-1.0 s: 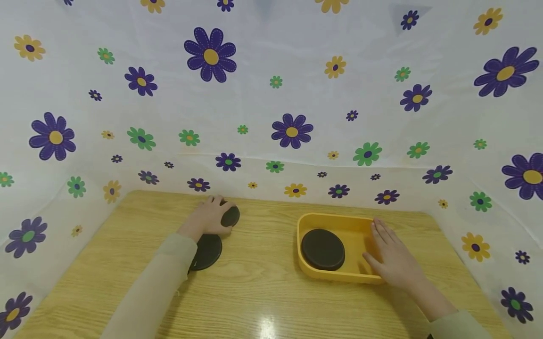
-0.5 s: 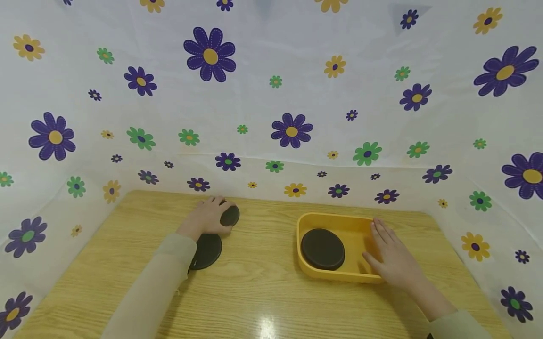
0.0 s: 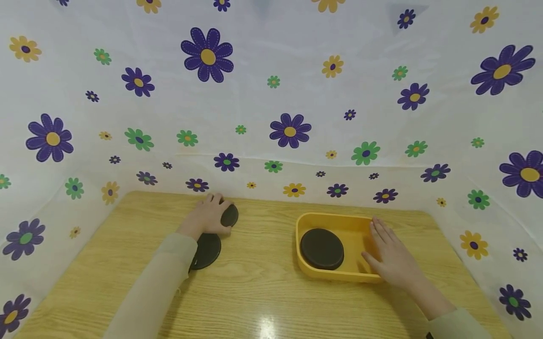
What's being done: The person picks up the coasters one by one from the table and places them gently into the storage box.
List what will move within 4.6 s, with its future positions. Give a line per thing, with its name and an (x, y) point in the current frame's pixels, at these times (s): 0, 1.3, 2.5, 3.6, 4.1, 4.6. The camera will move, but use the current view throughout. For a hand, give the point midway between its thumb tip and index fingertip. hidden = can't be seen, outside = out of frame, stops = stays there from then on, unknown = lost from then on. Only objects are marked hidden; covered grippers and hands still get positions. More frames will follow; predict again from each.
round black coaster: (221, 215) (260, 210) (318, 231) (327, 247) stops
left hand: (235, 214) (271, 213) (327, 235) (338, 250) stops

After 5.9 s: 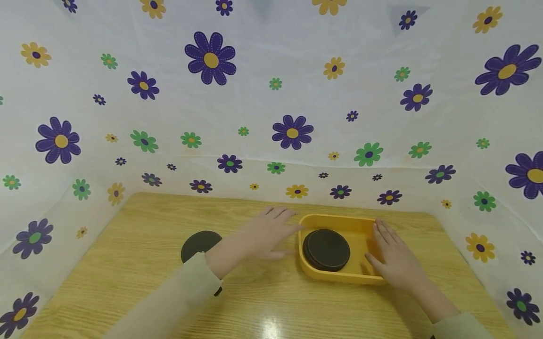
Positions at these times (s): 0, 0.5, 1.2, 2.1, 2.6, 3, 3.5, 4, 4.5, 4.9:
round black coaster: (202, 249) (202, 249) (202, 249) (204, 250) (205, 249) (206, 247) (211, 241) (225, 230) (245, 221) (264, 218)
left hand: (298, 237) (261, 241) (229, 247) (221, 253) (220, 251) (221, 250) (226, 244) (239, 234) (258, 226) (276, 225)

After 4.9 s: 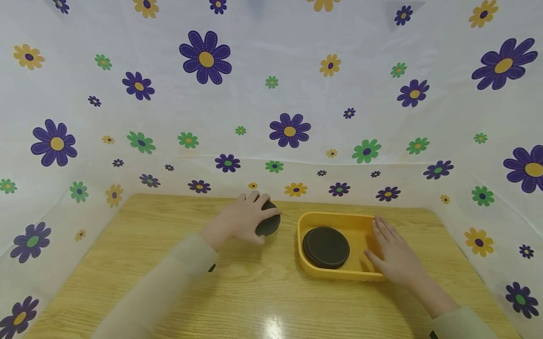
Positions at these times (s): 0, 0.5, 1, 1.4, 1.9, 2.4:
round black coaster: (262, 218) (287, 219) (308, 226) (325, 232) (331, 242) (329, 246)
left hand: (275, 224) (299, 227) (318, 234) (334, 239) (343, 247) (341, 250)

